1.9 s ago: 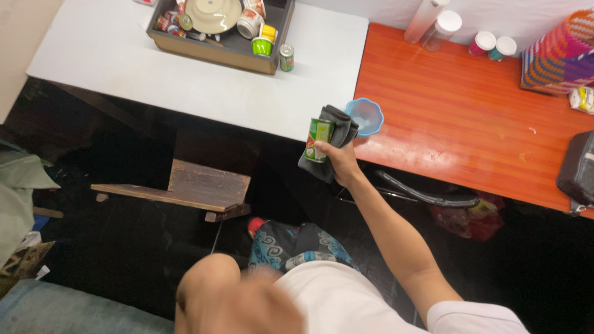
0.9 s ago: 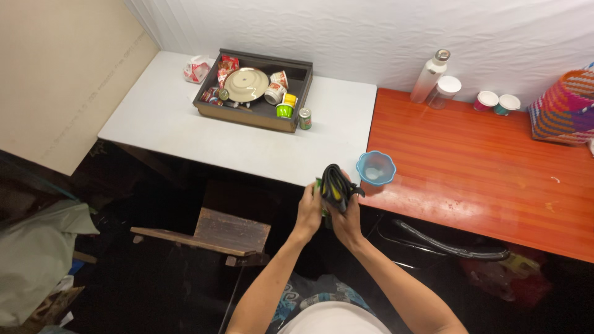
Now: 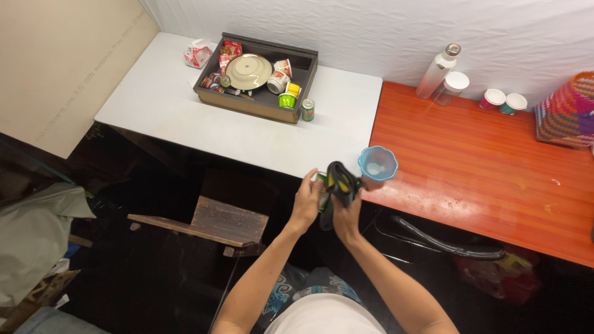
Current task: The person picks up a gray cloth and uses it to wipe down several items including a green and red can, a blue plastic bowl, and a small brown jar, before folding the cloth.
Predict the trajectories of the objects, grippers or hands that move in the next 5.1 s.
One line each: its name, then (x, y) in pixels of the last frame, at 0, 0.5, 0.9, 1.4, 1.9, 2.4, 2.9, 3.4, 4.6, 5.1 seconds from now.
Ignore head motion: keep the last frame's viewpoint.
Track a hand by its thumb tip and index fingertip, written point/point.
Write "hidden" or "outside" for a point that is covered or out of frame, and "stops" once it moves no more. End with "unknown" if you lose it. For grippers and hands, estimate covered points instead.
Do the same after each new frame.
gray cloth with yellow lining: (340, 186) (335, 186) (332, 188) (329, 197) (304, 203) (295, 189) (285, 189) (272, 196) stops
green can with red picture: (321, 187) (317, 186) (316, 188) (309, 190) (286, 179) (262, 182) (257, 184) (247, 180) stops
left hand: (324, 182)/(317, 171) (320, 176)/(314, 171) (317, 173)/(313, 171) (311, 174)/(311, 179) (279, 167)/(289, 170) (262, 167)/(269, 164) (262, 198)/(265, 172) (252, 191)/(257, 170) (257, 193)/(262, 174) (256, 190)/(257, 169)
right hand: (334, 189)/(335, 182) (326, 190)/(326, 180) (329, 188)/(332, 178) (325, 198)/(332, 186) (302, 211)/(310, 190) (293, 192)/(299, 178) (281, 190)/(288, 177) (267, 198)/(275, 181) (271, 195)/(279, 182) (272, 197)/(278, 182)

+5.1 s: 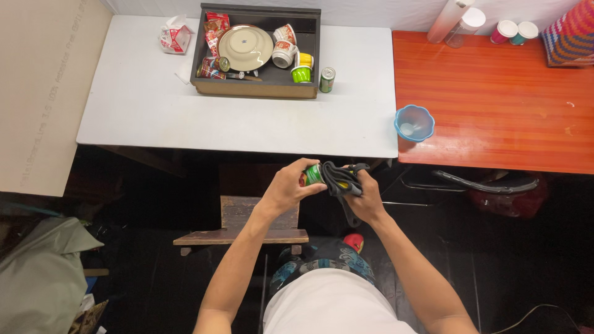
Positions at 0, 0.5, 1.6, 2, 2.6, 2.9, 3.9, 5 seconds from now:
gray cloth with yellow lining: (342, 184) (346, 167) (368, 147) (372, 149) (376, 166) (385, 168) (415, 168) (405, 165)
green can with red picture: (312, 175) (321, 172) (346, 160) (349, 161) (349, 149) (346, 148) (376, 154) (384, 153)
left hand: (325, 186)/(315, 162) (336, 177)/(329, 157) (345, 145)/(348, 150) (351, 143)/(345, 148) (340, 135)/(342, 128) (343, 140)/(337, 140) (373, 146)/(364, 149) (392, 147)/(364, 140)
right hand: (337, 188)/(340, 171) (341, 171)/(347, 155) (361, 150)/(363, 139) (362, 155)/(363, 146) (376, 169)/(380, 152) (383, 174)/(388, 157) (414, 165)/(421, 148) (403, 172)/(402, 158)

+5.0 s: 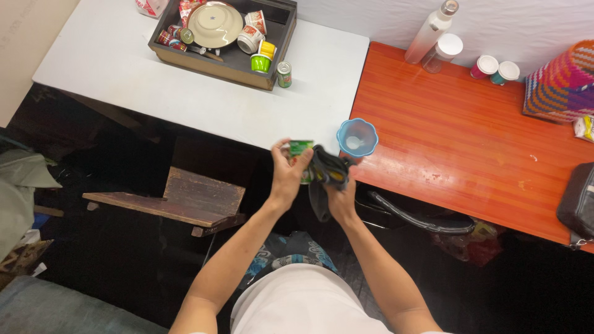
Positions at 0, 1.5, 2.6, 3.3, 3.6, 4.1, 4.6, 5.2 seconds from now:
gray cloth with yellow lining: (326, 174) (255, 130) (232, 91) (267, 116) (261, 116) (275, 105) stops
green can with red picture: (301, 158) (234, 121) (208, 109) (219, 117) (248, 128) (311, 73) (302, 70) (290, 75)
left hand: (306, 153)/(288, 140) (234, 112)/(233, 106) (192, 101)/(201, 108) (198, 108)/(214, 114) (229, 122)/(244, 127) (283, 110)/(279, 108) (260, 116)/(258, 114) (295, 98)/(290, 82)
right hand: (321, 181)/(324, 166) (259, 142)/(264, 123) (243, 115)/(241, 102) (275, 132)/(276, 118) (270, 136)/(274, 107) (311, 78)/(319, 65) (298, 76)/(305, 63) (302, 81)/(301, 62)

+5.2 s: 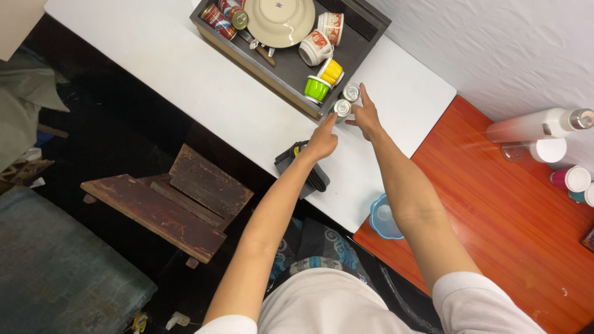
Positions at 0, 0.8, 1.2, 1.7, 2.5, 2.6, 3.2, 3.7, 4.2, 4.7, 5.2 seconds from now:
gray cloth with yellow lining: (306, 172) (306, 172) (306, 172) (269, 188) (25, 277) (42, 269) (128, 206) (208, 51) (210, 44) (198, 52) (29, 181)
dark red can with gold lid: (218, 22) (218, 22) (218, 22) (218, 22) (218, 22) (218, 22) (218, 22) (218, 22) (212, 17) (202, 4) (141, 159)
left hand: (335, 131)/(337, 107) (328, 147)/(324, 119) (317, 150)/(319, 122) (242, 189)/(245, 170) (137, 210)/(150, 199) (130, 205)/(137, 192) (178, 182)/(189, 169) (211, 44)/(196, 22) (222, 25)/(210, 12) (210, 15)/outside (111, 145)/(125, 129)
right hand: (352, 109)/(362, 82) (346, 126)/(355, 112) (340, 140)/(345, 131) (290, 177)/(306, 158) (176, 209)/(179, 202) (183, 199)/(188, 197) (216, 174)/(218, 169) (258, 58)/(267, 43) (257, 57)/(266, 46) (252, 56)/(260, 42) (172, 146)/(174, 117)

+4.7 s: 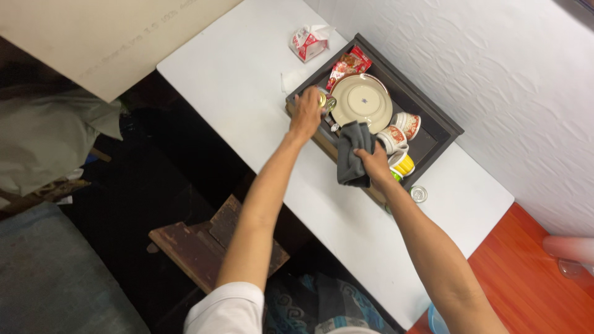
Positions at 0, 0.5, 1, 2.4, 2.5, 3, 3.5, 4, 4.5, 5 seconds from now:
gray cloth with yellow lining: (355, 154) (270, 252) outside outside outside outside outside outside outside outside
dark red can with gold lid: (317, 99) (258, 229) (264, 288) outside outside outside outside outside outside outside
left hand: (322, 108)/(319, 95) (248, 215)/(251, 198) (256, 274)/(261, 252) outside outside outside outside outside outside outside
right hand: (356, 148)/(361, 138) (292, 222)/(297, 195) (273, 283)/(283, 269) outside outside outside outside outside outside outside

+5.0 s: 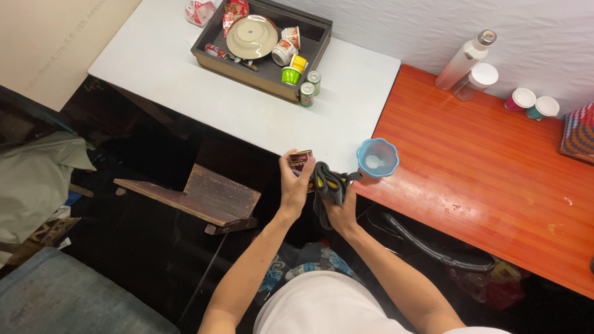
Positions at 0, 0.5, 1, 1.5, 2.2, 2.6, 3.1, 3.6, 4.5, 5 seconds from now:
gray cloth with yellow lining: (329, 187) (326, 190) (327, 187) (338, 176) (341, 182) (337, 176) (327, 163) (320, 181) (322, 170) (330, 170)
dark red can with gold lid: (302, 168) (296, 164) (300, 162) (306, 172) (309, 181) (309, 178) (303, 170) (296, 167) (294, 164) (304, 166)
left hand: (311, 160)/(303, 154) (304, 159)/(293, 150) (307, 159)/(299, 147) (316, 188)/(313, 155) (322, 193)/(313, 167) (319, 185)/(313, 166) (304, 155)/(305, 153) (301, 157)/(299, 156) (286, 152)/(287, 146) (299, 152)/(304, 155)
right hand: (323, 191)/(329, 176) (320, 190)/(326, 176) (320, 188)/(325, 175) (334, 181)/(336, 165) (338, 190)/(336, 171) (334, 181)/(338, 168) (319, 171)/(322, 156) (317, 183)/(321, 172) (319, 174)/(321, 158) (325, 175)/(326, 159)

